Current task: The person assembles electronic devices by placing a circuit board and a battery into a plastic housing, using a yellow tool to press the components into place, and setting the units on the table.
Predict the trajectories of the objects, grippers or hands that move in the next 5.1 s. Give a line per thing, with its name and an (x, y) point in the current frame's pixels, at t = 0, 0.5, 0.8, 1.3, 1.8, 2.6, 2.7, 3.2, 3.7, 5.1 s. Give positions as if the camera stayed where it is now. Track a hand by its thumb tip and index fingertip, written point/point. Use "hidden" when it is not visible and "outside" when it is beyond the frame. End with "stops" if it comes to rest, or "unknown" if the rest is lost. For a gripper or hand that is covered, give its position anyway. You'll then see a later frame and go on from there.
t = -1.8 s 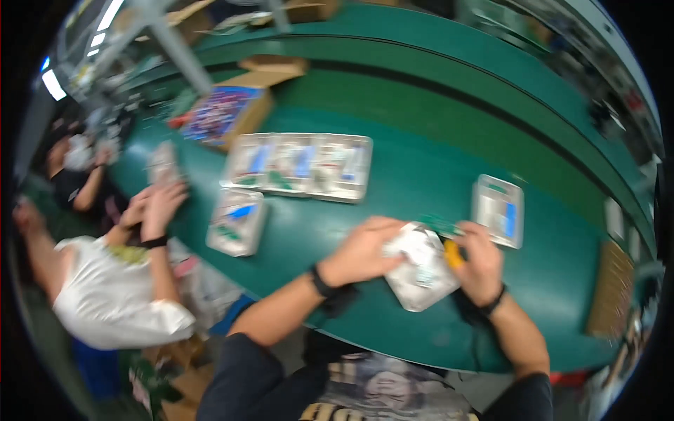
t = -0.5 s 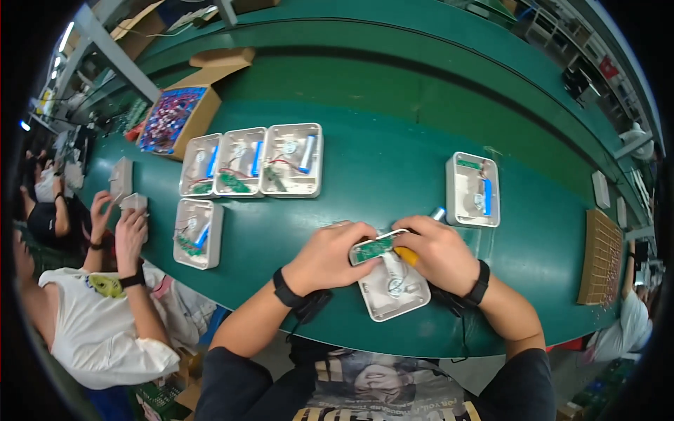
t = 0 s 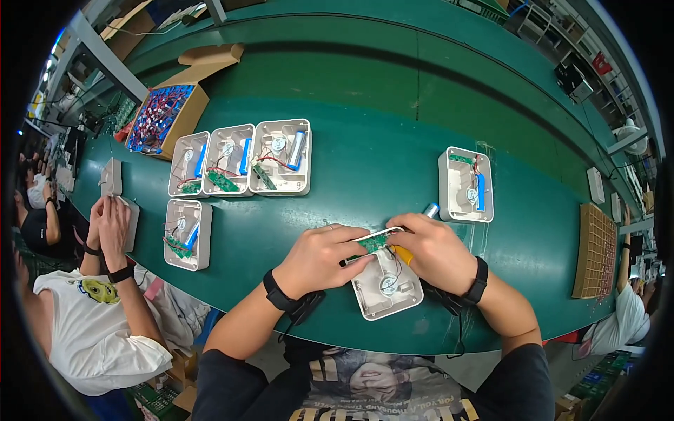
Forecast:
white plastic housing: (384, 276) (386, 276) (383, 277) (387, 275) (387, 277) (382, 278) (384, 272) (380, 251) (380, 247) (389, 232)
green circuit board: (372, 244) (379, 243) (379, 243) (383, 243) (383, 245) (372, 249) (373, 242) (363, 223) (365, 218) (375, 206)
blue cylindrical battery: (430, 212) (430, 212) (430, 212) (430, 212) (430, 212) (430, 212) (430, 212) (420, 215) (411, 219) (424, 199)
left hand: (366, 259)/(362, 252) (369, 257)/(365, 251) (371, 261)/(365, 253) (377, 258)/(368, 253) (376, 261)/(369, 255) (365, 263)/(359, 259) (366, 258)/(361, 254) (360, 236)/(352, 236) (362, 232)/(352, 231) (373, 219)/(358, 222)
right hand: (400, 251)/(394, 244) (405, 253)/(398, 244) (404, 252)/(398, 241) (409, 248)/(403, 241) (410, 251)/(403, 243) (405, 257)/(395, 247) (416, 250)/(404, 238) (423, 225)/(411, 212) (411, 248)/(400, 233) (429, 204)/(412, 194)

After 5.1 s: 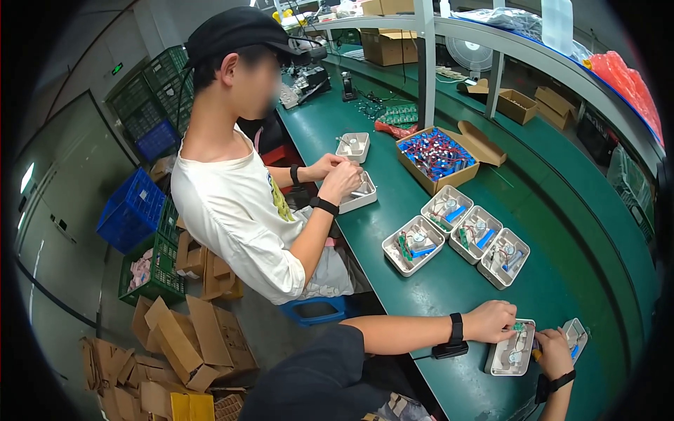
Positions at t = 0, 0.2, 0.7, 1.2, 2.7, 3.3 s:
blue cylindrical battery: (536, 345) (537, 340) (541, 328) (537, 338) (552, 332) (579, 334)
left hand: (510, 334)/(501, 330) (511, 334)/(500, 330) (501, 332)/(495, 327) (505, 335)/(497, 331) (503, 335)/(498, 331) (509, 325)/(520, 309)
right hand: (538, 350)/(535, 337) (543, 347)/(542, 334) (534, 347)/(538, 326) (514, 361)/(523, 339) (509, 371)/(518, 355) (503, 376)/(511, 364)

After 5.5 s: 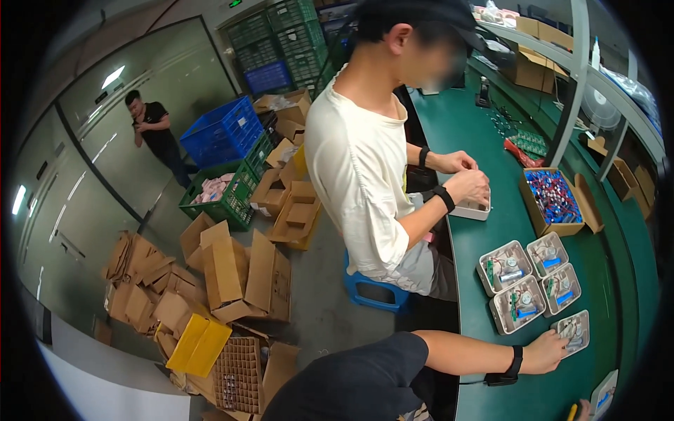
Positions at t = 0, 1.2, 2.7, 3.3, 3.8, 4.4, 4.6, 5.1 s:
white plastic housing: (571, 334) (546, 395) (542, 394) (539, 403) (519, 414) (528, 409) (525, 410) (526, 415)
green circuit board: hidden (558, 381) (558, 383) (554, 390) (543, 403) (553, 397) stops
blue cylindrical battery: (569, 321) (569, 321) hidden (564, 411) (551, 416) (557, 420) (557, 420) hidden
left hand: (554, 361)/(557, 355) (540, 378)/(543, 374) (539, 380)/(541, 375) (537, 387)/(537, 382) (529, 397)/(525, 396) (519, 397)/(536, 380) (517, 394)/(538, 380) (521, 396)/(542, 389)
right hand: (577, 405)/(584, 400) (521, 412)/(535, 411) (524, 396)/(533, 394) (565, 402)/(566, 400) (535, 420)/(542, 410) (529, 415)/(538, 411) (532, 416)/(541, 413) (535, 416)/(544, 412)

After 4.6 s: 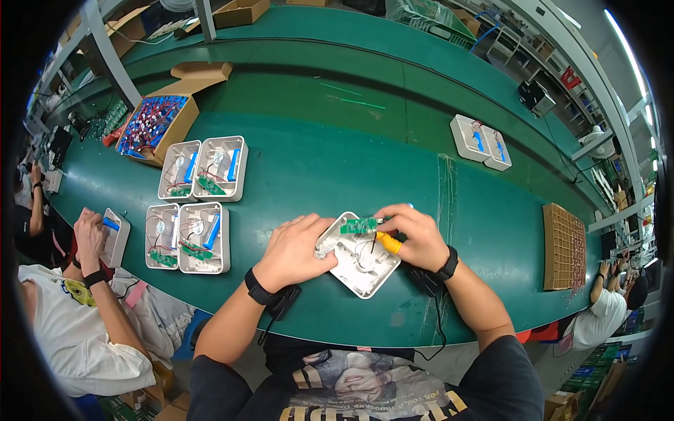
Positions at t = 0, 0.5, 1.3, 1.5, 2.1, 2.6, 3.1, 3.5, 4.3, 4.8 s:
white plastic housing: (359, 255) (364, 258) (360, 266) (359, 269) (364, 271) (369, 273) (364, 275) (357, 259) stops
green circuit board: (359, 225) (358, 228) (362, 228) (348, 242) (352, 244) (362, 243) (354, 246) (348, 230) (346, 231) (343, 232)
left hand: (332, 255)/(330, 223) (338, 252)/(344, 222) (340, 254)/(347, 226) (343, 255)/(349, 227) (353, 255)/(352, 241) (356, 257)/(353, 251) (344, 261)/(345, 255) (339, 245)/(339, 240) stops
right hand: (380, 238)/(380, 229) (380, 236)/(380, 226) (382, 235)/(386, 227) (373, 245)/(373, 237) (381, 245)/(377, 236) (386, 247)/(380, 240) (377, 253)/(372, 245) (382, 227)/(375, 216) (369, 239)/(362, 228) (367, 238)/(362, 231)

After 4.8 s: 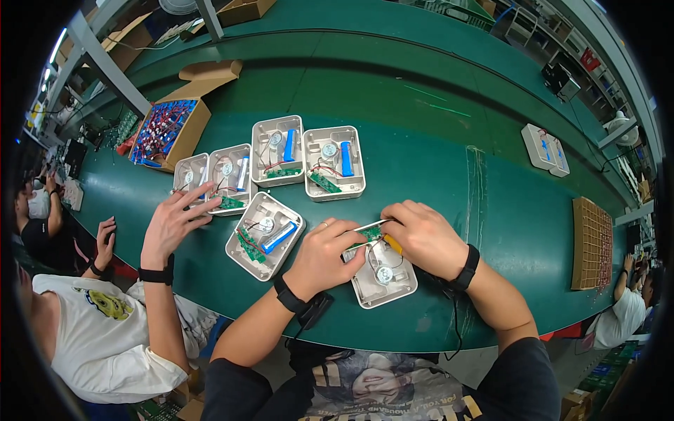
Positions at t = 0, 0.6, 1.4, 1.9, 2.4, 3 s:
white plastic housing: (380, 266) (377, 254) (391, 250) (396, 256) stops
green circuit board: (369, 234) (362, 224) (378, 223) (387, 227) stops
blue cylindrical battery: hidden hidden (421, 217) (432, 222) (439, 210) (440, 206)
left hand: (362, 248)/(362, 242) (357, 241)/(354, 236) (375, 241)/(366, 237) (381, 249)/(373, 243) stops
right hand: (395, 239)/(389, 232) (398, 238)/(397, 227) (423, 227)/(411, 208) (432, 230)/(422, 216) (427, 215)/(427, 205) (428, 213)/(426, 195)

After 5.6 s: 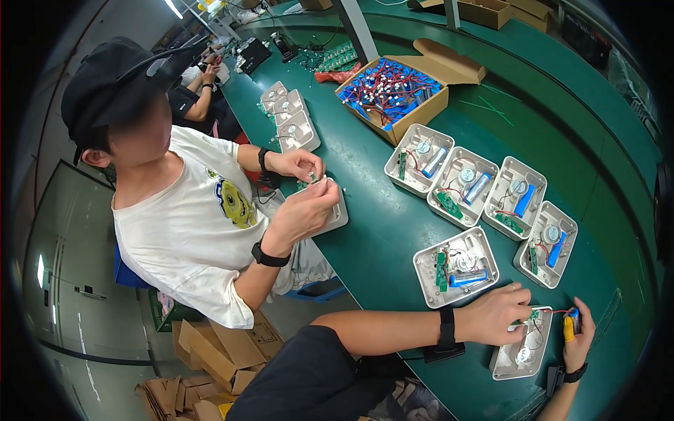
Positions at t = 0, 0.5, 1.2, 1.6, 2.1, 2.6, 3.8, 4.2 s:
right hand: (565, 320)/(574, 299) (568, 316)/(575, 300) (567, 320)/(573, 304) (561, 316)/(564, 309) (565, 313)/(566, 307) (564, 316)/(567, 311) (570, 313)/(568, 307) (568, 310)/(570, 305)

